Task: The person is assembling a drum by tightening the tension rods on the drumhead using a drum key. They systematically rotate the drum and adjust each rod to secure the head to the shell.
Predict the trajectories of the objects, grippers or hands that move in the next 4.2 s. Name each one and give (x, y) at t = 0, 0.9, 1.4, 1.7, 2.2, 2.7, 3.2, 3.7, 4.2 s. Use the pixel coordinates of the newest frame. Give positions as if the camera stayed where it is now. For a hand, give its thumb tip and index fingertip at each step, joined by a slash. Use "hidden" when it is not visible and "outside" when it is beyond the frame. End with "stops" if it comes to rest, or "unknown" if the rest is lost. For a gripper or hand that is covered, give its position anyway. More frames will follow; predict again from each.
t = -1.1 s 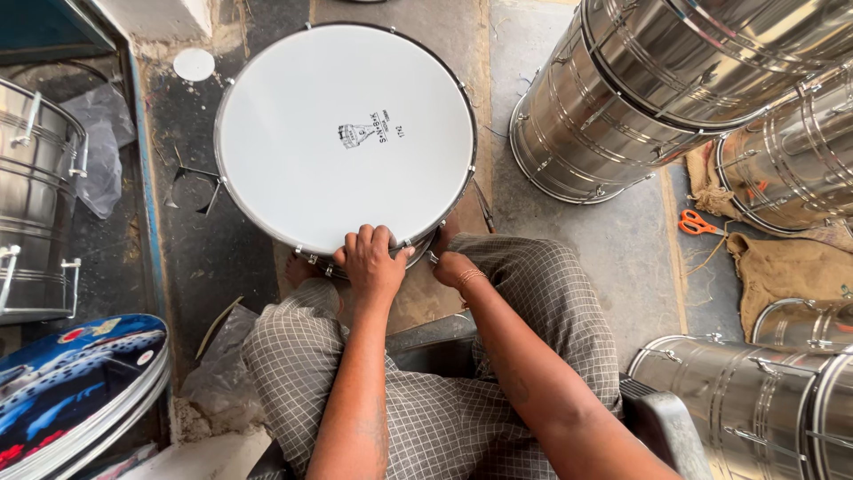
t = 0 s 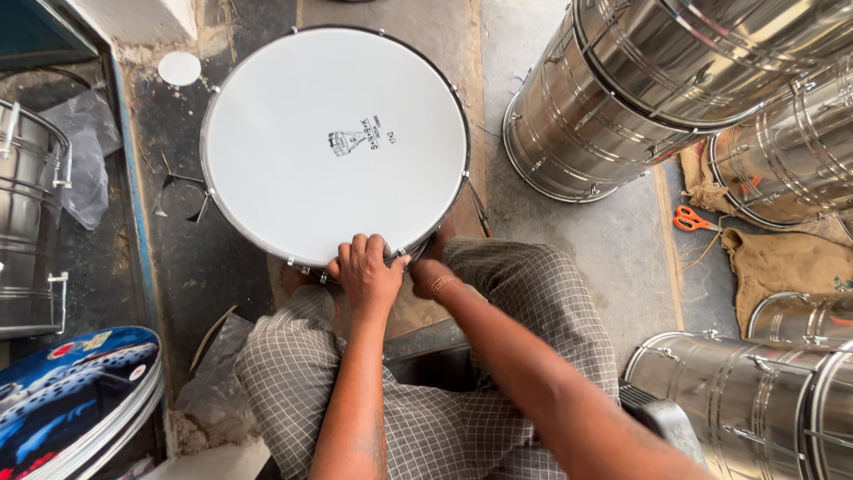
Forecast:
steel drum with white drumhead: (335, 148) (336, 148) (335, 149) (334, 154) (321, 166) (330, 164) (319, 172) (338, 158) (331, 153)
small metal drum key: hidden (400, 308) (412, 277) (419, 258) (430, 228) (431, 233) (431, 238) (432, 242) (380, 294)
left hand: (407, 261)/(383, 253) (405, 257)/(383, 251) (404, 261)/(381, 252) (404, 262)/(381, 255) (232, 230)/(208, 237) (250, 236)/(247, 245) (327, 265)/(318, 260) (377, 290)/(340, 225) (385, 272)/(359, 223)
right hand: (416, 285)/(413, 276) (395, 291)/(391, 291) (376, 280)/(380, 275) (420, 275)/(417, 272) (414, 238)/(419, 232) (409, 231)/(418, 228) (431, 183)/(437, 192) (429, 246)/(426, 237) (376, 294)/(371, 301)

